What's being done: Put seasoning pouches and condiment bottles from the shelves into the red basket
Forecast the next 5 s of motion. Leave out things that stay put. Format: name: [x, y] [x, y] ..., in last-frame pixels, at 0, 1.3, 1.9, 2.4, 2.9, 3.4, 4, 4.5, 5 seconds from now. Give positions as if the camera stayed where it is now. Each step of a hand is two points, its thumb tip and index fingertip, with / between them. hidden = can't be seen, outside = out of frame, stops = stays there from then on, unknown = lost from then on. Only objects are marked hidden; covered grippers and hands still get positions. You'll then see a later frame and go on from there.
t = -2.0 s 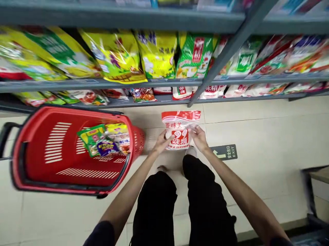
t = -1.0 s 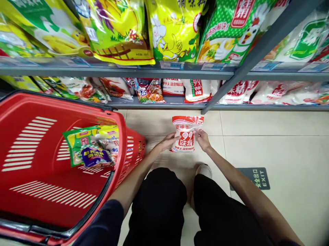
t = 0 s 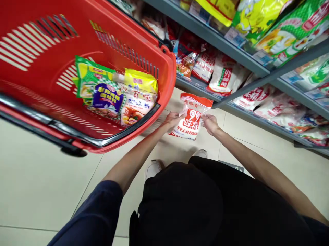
red and white MSG bag: [192, 117] [211, 68] [210, 69] stops
left hand: [186, 115]/[182, 118] [208, 64]/[204, 58] [206, 69]/[202, 56] [200, 78]/[199, 77] [195, 84]/[196, 83] [200, 80]/[196, 83] [199, 75]/[196, 75] [218, 82]/[219, 80] [221, 86]/[221, 81]

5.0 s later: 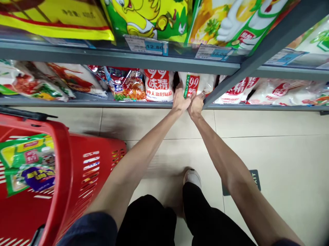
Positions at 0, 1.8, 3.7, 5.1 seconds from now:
white MSG bag with green stripe: [194, 84] [186, 85] stops
red shopping basket: [46, 181] outside hidden hidden
left hand: [189, 93]/[187, 86] outside unknown
right hand: [195, 90]/[200, 89] outside outside unknown

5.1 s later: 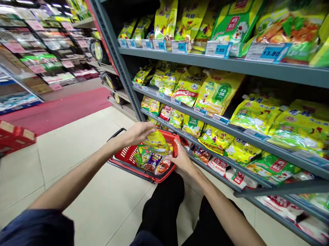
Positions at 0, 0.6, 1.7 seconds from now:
yellow spouted chicken seasoning pouch: [156, 141] [177, 139] [162, 151]
left hand: [157, 129]/[155, 134] [157, 149]/[161, 146] [157, 167]/[160, 163]
right hand: [166, 157]/[174, 140] [183, 143]/[181, 140] [167, 167]/[167, 161]

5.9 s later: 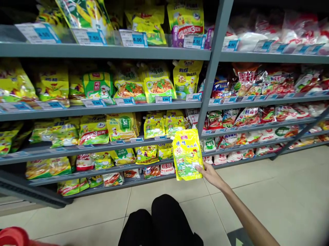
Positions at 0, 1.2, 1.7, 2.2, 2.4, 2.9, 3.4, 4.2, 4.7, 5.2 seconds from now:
yellow spouted chicken seasoning pouch: [187, 154] [182, 128] [138, 174] [57, 222] [48, 235] [74, 201] [94, 194] [100, 191] [94, 162] [97, 158]
right hand: [199, 166]/[194, 161] [189, 135]/[188, 134] [148, 185]/[148, 180] [56, 242]/[76, 219] outside [69, 216]/[80, 204] [86, 211]/[93, 203] [98, 207]/[104, 201] [92, 174]/[101, 170] [95, 176]/[105, 164]

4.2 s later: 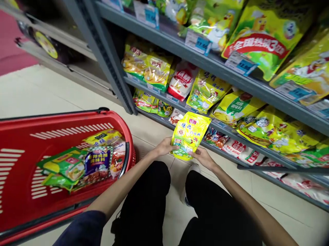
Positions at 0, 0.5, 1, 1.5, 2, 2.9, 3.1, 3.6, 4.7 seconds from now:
yellow spouted chicken seasoning pouch: [189, 136] [202, 99] [206, 96] [193, 123] [187, 125] [205, 96] [203, 96] stops
left hand: [182, 149]/[181, 143] [192, 108]/[191, 99] [191, 106]/[192, 98] [179, 135]/[183, 131] [173, 143]/[170, 137] [193, 109]/[190, 102] [192, 106]/[190, 99] [195, 105]/[190, 99] [197, 108]/[193, 100]
right hand: [189, 154]/[187, 148] [200, 116]/[200, 114] [196, 118]/[204, 110] [190, 146]/[194, 135] [184, 147]/[189, 136] [205, 109]/[208, 104] [205, 108]/[209, 104] [204, 106]/[207, 103] [197, 112]/[205, 106]

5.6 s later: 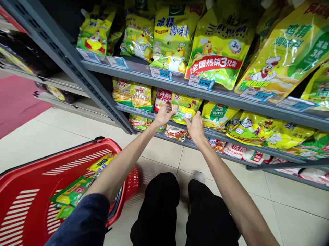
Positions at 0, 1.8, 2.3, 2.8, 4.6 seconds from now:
left hand: [179, 110]/[173, 108] [183, 117]/[176, 108] [174, 117]/[171, 112] [177, 121]/[177, 119] [117, 195]/[109, 177]
right hand: [186, 116]/[194, 110] [189, 123]/[194, 111] [188, 129]/[188, 120] unknown

